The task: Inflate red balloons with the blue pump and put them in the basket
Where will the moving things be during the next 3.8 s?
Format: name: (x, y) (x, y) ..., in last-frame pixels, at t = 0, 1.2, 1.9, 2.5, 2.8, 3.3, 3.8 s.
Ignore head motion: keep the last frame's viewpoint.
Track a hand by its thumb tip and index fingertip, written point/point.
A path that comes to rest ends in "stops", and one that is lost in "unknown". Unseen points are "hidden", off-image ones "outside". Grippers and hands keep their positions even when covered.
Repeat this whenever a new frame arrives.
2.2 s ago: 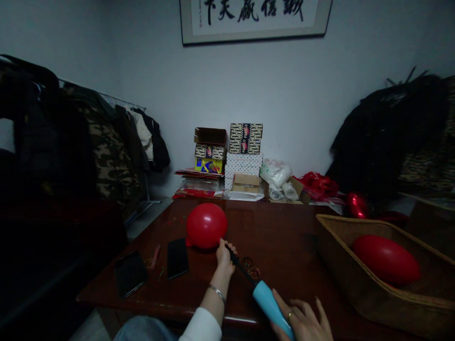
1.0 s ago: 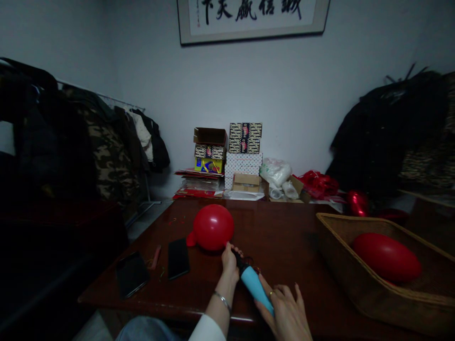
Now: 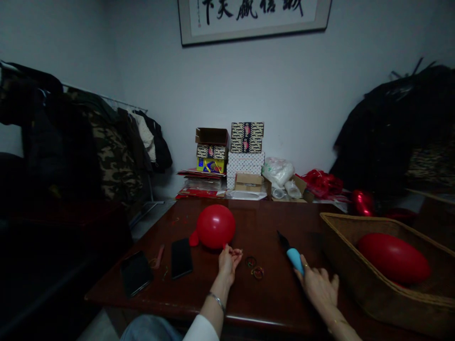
inflated red balloon: (216, 226) (228, 230) (266, 259) (248, 261) (249, 250) (249, 280) (243, 280)
blue hand pump: (296, 260) (298, 270) stops
left hand: (228, 245)/(231, 251) (232, 236)/(232, 253) (241, 257)/(237, 259) (246, 260)/(251, 254) (244, 254)/(249, 246) (247, 263)/(255, 255) (242, 260)/(248, 253)
right hand: (299, 271)/(302, 258) (249, 262)/(247, 236) (251, 265)/(249, 240) (254, 265)/(261, 241) (256, 269)/(256, 246) (248, 277)/(247, 249) (243, 283)/(249, 247)

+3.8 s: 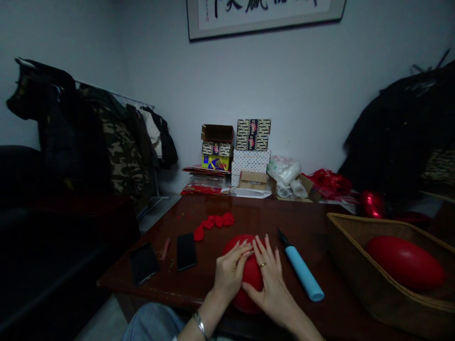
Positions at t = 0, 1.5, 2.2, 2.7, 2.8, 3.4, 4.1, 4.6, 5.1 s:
inflated red balloon: (247, 274) (237, 268) (235, 267) (237, 267) (237, 267) (236, 272) stops
left hand: (247, 255)/(253, 248) (234, 248)/(240, 246) (230, 247)/(237, 245) (232, 247)/(239, 245) (234, 247)/(240, 245) (239, 245)/(244, 238) (240, 244)/(245, 241) (243, 246)/(248, 236) (241, 244)/(247, 241)
right hand: (247, 277)/(254, 242) (268, 262)/(264, 257) (269, 267)/(265, 267) (271, 264)/(265, 269) (272, 262)/(266, 265) (251, 243)/(246, 238) stops

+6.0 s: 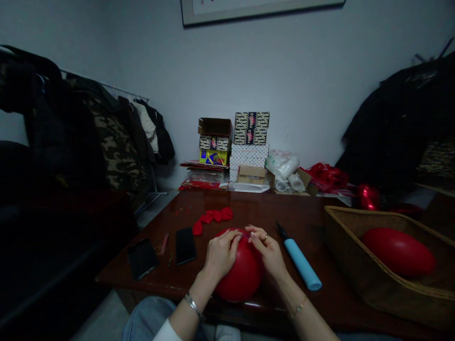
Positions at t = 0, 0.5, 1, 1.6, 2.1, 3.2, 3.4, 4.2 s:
inflated red balloon: (238, 267) (240, 269) (238, 271) (234, 272) (232, 271) (232, 258) (234, 265) (231, 264)
left hand: (238, 238)/(243, 236) (243, 243)/(249, 240) (238, 235)/(243, 225) (233, 231)/(238, 227) (236, 239)/(238, 237) (235, 238)/(236, 240) (234, 237)/(234, 239) (229, 234)/(229, 218)
right hand: (253, 237)/(249, 243) (250, 232)/(248, 221) (235, 247)/(234, 236) (232, 244)/(231, 245) (235, 246)/(229, 246) (233, 252)/(232, 254) (237, 252)/(233, 253) (240, 244)/(235, 237)

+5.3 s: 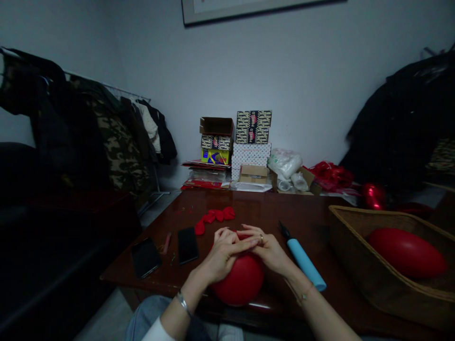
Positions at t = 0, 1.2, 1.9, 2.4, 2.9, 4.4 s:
inflated red balloon: (238, 271) (240, 265) (242, 265) (242, 265) (240, 263) (235, 256)
left hand: (240, 249)/(257, 242) (237, 237)/(238, 236) (230, 247)/(236, 242) (228, 248)/(232, 245) (223, 242)/(225, 240) (227, 236)/(234, 232)
right hand: (246, 246)/(240, 242) (234, 247)/(233, 242) (236, 246)/(235, 248) (236, 247)/(233, 248) (235, 248)/(233, 248) (237, 275)/(242, 233)

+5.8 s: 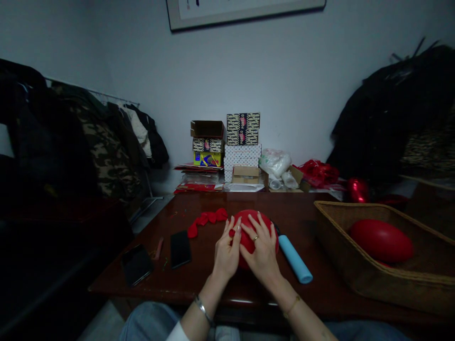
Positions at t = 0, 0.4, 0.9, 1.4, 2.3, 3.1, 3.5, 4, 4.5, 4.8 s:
inflated red balloon: (253, 240) (258, 246) (251, 244) (257, 226) (295, 212) (345, 205) (357, 211) (359, 218) (360, 221) (356, 220)
left hand: (239, 233)/(241, 219) (238, 233)/(243, 224) (236, 229)/(240, 220) (258, 232)/(263, 218) (308, 220)/(319, 207) (374, 216)/(392, 202) (385, 222)/(406, 210) (386, 229)/(405, 218) (388, 243)/(401, 234) (387, 247)/(395, 242)
right hand: (243, 243)/(242, 224) (242, 240)/(238, 239) (247, 245)/(252, 222) (259, 246)/(272, 212) unknown

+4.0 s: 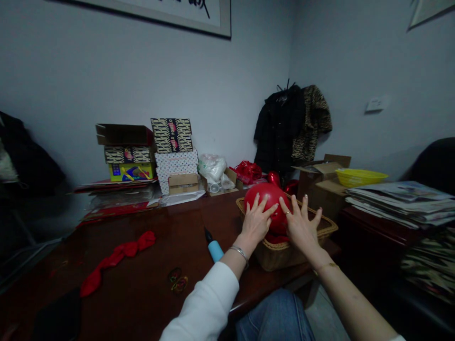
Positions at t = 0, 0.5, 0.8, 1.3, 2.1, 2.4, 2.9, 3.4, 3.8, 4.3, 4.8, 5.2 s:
inflated red balloon: (268, 207) (269, 210) (267, 210) (268, 211) (279, 221) stops
blue hand pump: (216, 252) (216, 252) (216, 252) (216, 252) (216, 252) (216, 252) (216, 252) (216, 252) (211, 258) stops
deflated red balloon: (92, 282) (92, 282) (92, 282) (92, 282) (92, 282) (92, 282) (92, 282) (92, 282) (97, 274) (127, 278) (129, 284) (127, 279)
left hand: (270, 218)/(278, 206) (273, 228)/(278, 218) (273, 231)/(277, 226) (280, 235)/(278, 227) (241, 225)/(239, 207) (223, 230)/(218, 210) (176, 257)/(170, 235) (126, 278)/(124, 260) (91, 290)/(98, 275) (113, 278)/(130, 263) (114, 278)/(134, 262) (128, 281)/(118, 289)
right hand: (285, 221)/(282, 199) (280, 207)/(279, 196) (275, 204)/(276, 195) (271, 201)/(270, 194) (265, 210)/(270, 195) (244, 217)/(250, 200) (201, 261)/(208, 241) (205, 266)/(210, 246) (211, 266)/(216, 248) (212, 266)/(215, 250) stops

